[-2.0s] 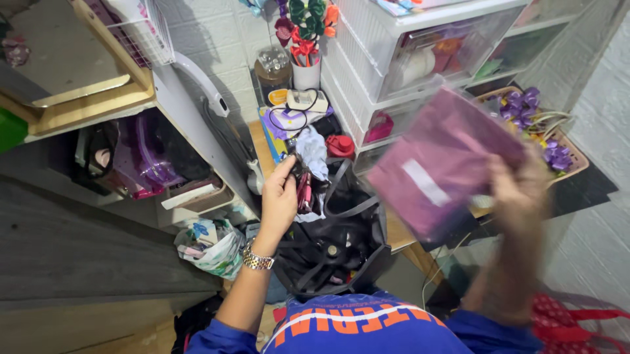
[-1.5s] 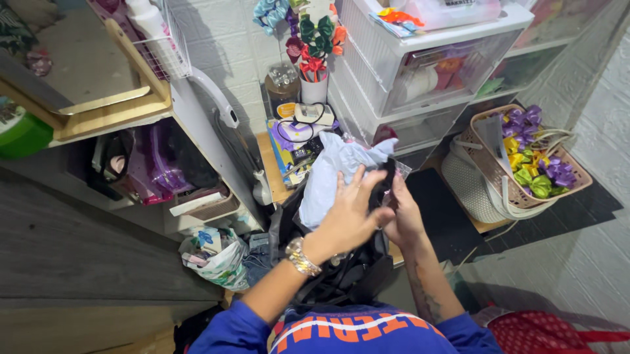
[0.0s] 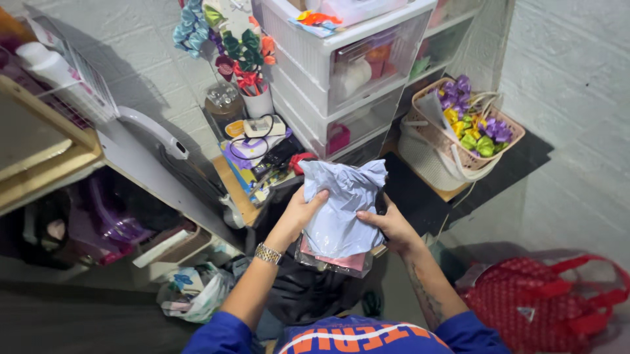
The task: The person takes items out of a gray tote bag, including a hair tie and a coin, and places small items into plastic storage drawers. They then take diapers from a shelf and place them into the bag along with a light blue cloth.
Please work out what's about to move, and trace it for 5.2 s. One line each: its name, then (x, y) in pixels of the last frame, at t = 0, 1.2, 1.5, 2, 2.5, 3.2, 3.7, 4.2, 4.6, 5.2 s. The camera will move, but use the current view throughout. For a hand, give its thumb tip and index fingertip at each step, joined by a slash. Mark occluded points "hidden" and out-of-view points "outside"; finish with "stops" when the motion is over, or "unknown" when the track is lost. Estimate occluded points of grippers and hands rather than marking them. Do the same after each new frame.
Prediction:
light blue plastic mailer with pink packets: (341, 211) (435, 146) (465, 111) (352, 87) (356, 68) (344, 61) (313, 68) hidden hidden hidden
clear plastic drawer front flap: (372, 57) (376, 60) (377, 101) (376, 133) (374, 126) (368, 128) (365, 128) (373, 110) (361, 79) (354, 70)
left hand: (326, 194)/(329, 184) (360, 57)/(363, 43) (382, 125)/(387, 106) (367, 155)/(366, 142) (374, 157)/(372, 142) (373, 161)/(370, 153) (372, 162)/(369, 151) (375, 140)/(376, 119) (342, 89)/(350, 59) (342, 105)/(338, 62)
right hand: (359, 214)/(366, 189) (454, 156)/(452, 140) (483, 128)/(467, 120) (371, 91)/(362, 81) (369, 73)/(380, 59) (344, 49)/(340, 42) (318, 38)/(315, 44) (383, 48)/(389, 30) (366, 103)/(384, 67) (357, 85)/(377, 41)

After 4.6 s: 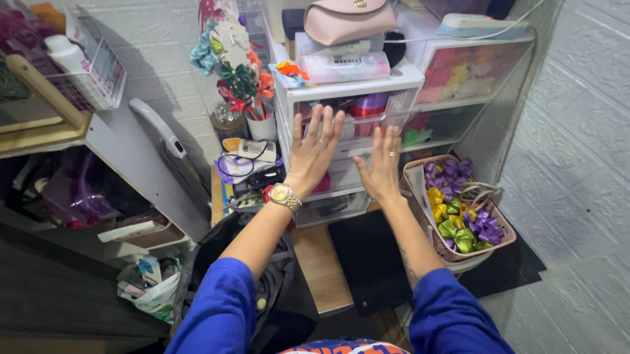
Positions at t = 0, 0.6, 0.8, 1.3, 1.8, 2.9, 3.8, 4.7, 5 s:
gray tote bag: (264, 285) (264, 285) (264, 285) (264, 285) (259, 282) (253, 286) (270, 293) stops
left hand: (328, 137)/(338, 112) (329, 152)/(331, 112) (287, 173)/(278, 141) (235, 285)/(247, 270) (289, 301)/(291, 300) (298, 308)/(300, 305) (313, 310)/(314, 310) (303, 304)/(301, 296) (308, 309)/(311, 307)
right hand: (354, 157)/(380, 128) (352, 137)/(382, 102) (333, 184)/(352, 149) (283, 301)/(289, 267) (300, 332)/(306, 273) (299, 302)/(303, 301) (319, 318)/(316, 306) (318, 316)/(312, 305) (315, 313)/(311, 304)

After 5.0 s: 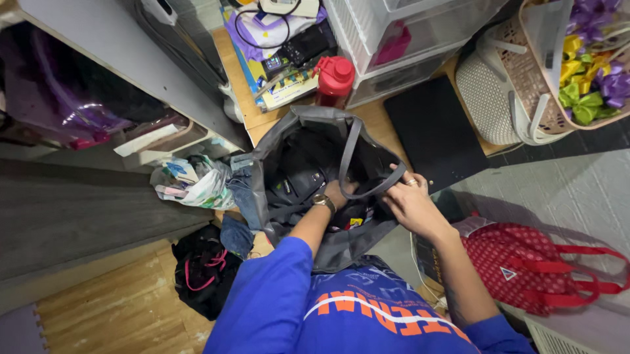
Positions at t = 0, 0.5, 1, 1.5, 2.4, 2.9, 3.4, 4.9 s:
gold coin: hidden (370, 190) (317, 155) (349, 134) outside outside hidden hidden
left hand: (356, 188)/(358, 185) (340, 201)/(339, 196) (307, 159)/(307, 161) (339, 133)/(351, 131) outside outside (327, 196)/(321, 194) (368, 229)/(377, 225)
right hand: (386, 200)/(380, 192) (375, 195)/(373, 189) (323, 159)/(323, 162) (357, 138)/(351, 139) (425, 89)/(407, 113) (427, 109)/(415, 127) (389, 191)/(392, 152) (403, 218)/(375, 180)

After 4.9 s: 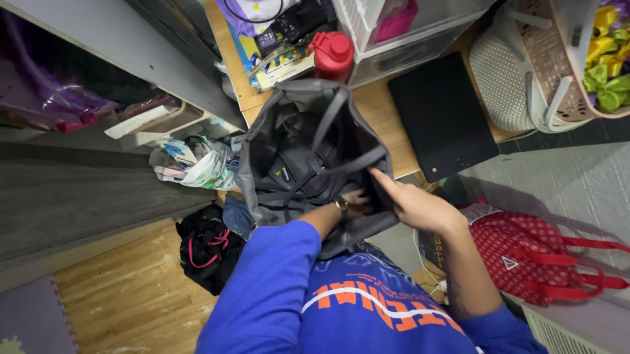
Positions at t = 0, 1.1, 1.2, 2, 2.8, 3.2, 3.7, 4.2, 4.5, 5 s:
gray tote bag: (315, 165) (306, 156) (306, 156) (307, 159) (314, 160) (330, 161) (315, 161) (308, 154) (306, 163) (306, 162)
left hand: (368, 214)/(378, 210) (337, 175)/(334, 163) (343, 184)/(336, 165) (348, 175)/(350, 174) outside outside outside (343, 173)/(344, 172) (346, 161)/(344, 161) (329, 184)/(328, 185)
right hand: (401, 207)/(375, 167) (385, 185)/(363, 144) (384, 184)/(362, 145) (377, 183)/(358, 144) (376, 155)/(361, 127) (374, 159)/(358, 130) (376, 159)/(357, 133) (383, 196)/(362, 144) (383, 205)/(363, 155) (379, 203)/(361, 154)

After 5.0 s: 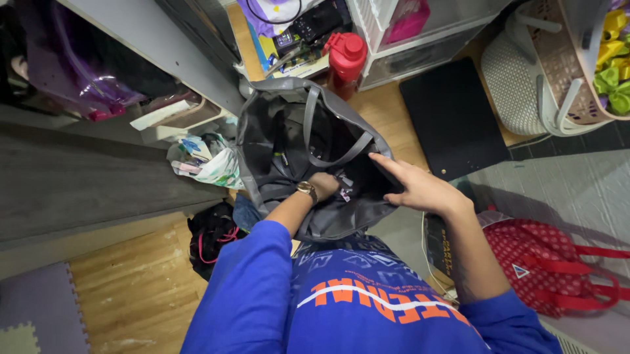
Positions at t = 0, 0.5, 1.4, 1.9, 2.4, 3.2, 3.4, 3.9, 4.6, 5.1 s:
gray tote bag: (317, 160) (316, 159) (316, 159) (320, 154) (318, 157) (331, 154) (330, 155) (322, 158) (322, 163) (325, 164)
small pink hair accessory: hidden hidden (318, 155) outside hidden hidden hidden hidden hidden hidden
left hand: (338, 185)/(337, 186) (336, 176)/(339, 176) (319, 163)/(317, 156) outside outside (315, 147)/(317, 139) (313, 151)/(315, 145) (320, 166)/(325, 156) (327, 163)/(326, 161) (355, 200)/(348, 168)
right hand: (386, 200)/(370, 152) (387, 197)/(373, 150) (385, 194)/(370, 147) (386, 174)/(370, 134) (384, 175)/(370, 139) (405, 90)/(400, 106) (404, 90)/(397, 105) (400, 95)/(395, 113) (396, 106)/(393, 119) (393, 117)/(390, 127)

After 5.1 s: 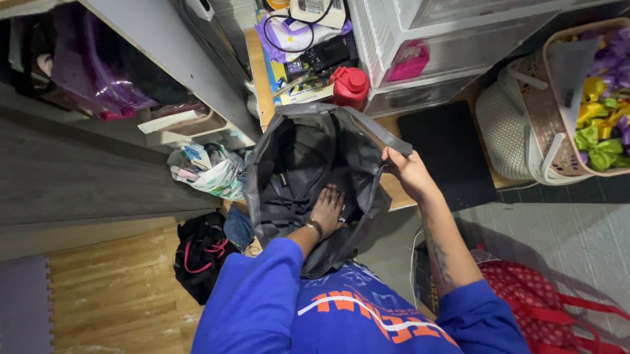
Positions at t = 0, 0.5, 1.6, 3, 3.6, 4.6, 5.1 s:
bunch of small red and pink hair clips: (337, 208) (332, 201) (338, 205) (326, 190) (307, 192) hidden hidden
small light blue hair clip: (338, 203) (338, 203) hidden (321, 175) outside hidden hidden
left hand: (346, 224)/(343, 191) (335, 198)/(338, 197) (345, 208)/(344, 207) (331, 143)/(332, 157) (317, 126)/(315, 142) (287, 174)/(285, 175) (282, 169)/(282, 169)
right hand: (390, 148)/(386, 157) (392, 146)/(388, 155) (391, 148)/(386, 157) (319, 186)/(314, 174) outside (361, 139)/(355, 130) (384, 130)/(376, 119)

